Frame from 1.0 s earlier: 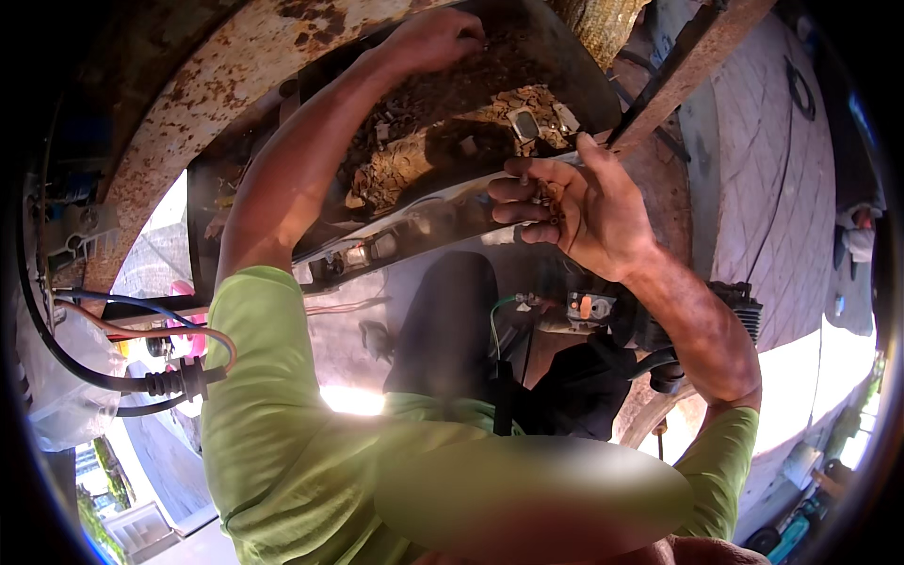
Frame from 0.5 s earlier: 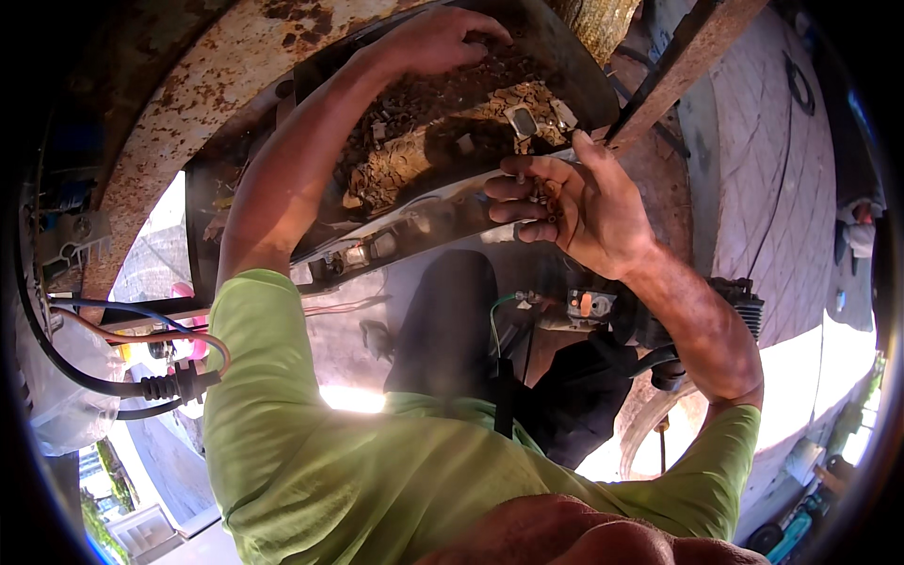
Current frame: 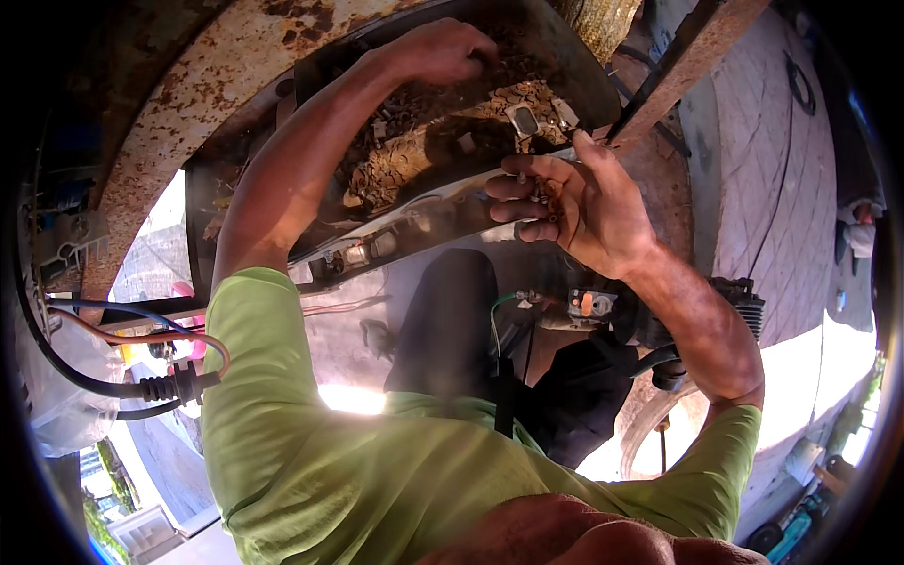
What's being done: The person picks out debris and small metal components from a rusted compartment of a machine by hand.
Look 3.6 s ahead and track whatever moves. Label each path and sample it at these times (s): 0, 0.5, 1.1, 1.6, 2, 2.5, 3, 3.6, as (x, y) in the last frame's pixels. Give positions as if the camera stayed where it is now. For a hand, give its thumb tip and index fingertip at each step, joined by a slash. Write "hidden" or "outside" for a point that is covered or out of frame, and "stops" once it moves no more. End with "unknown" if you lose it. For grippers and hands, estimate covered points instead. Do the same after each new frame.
handful of small rusty nuts and bolts: (547, 203) (545, 203) (559, 178) (564, 178) (560, 180) hidden hidden hidden
small metal fastener: hidden hidden (534, 80) (549, 166) (541, 171) hidden hidden hidden
left hand: (475, 67)/(487, 60) (486, 67)/(490, 55) (524, 77)/(526, 69) (533, 147)/(548, 141) (534, 122)/(556, 116) (503, 102)/(510, 89) (532, 108)/(530, 95) (588, 113)/(580, 100)
right hand: (586, 128)/(505, 167) (585, 127)/(503, 167) (606, 111)/(512, 146) (618, 108)/(516, 148) (617, 113)/(519, 148) (565, 106)/(497, 142) (521, 93)/(473, 116) (505, 97)/(494, 93)

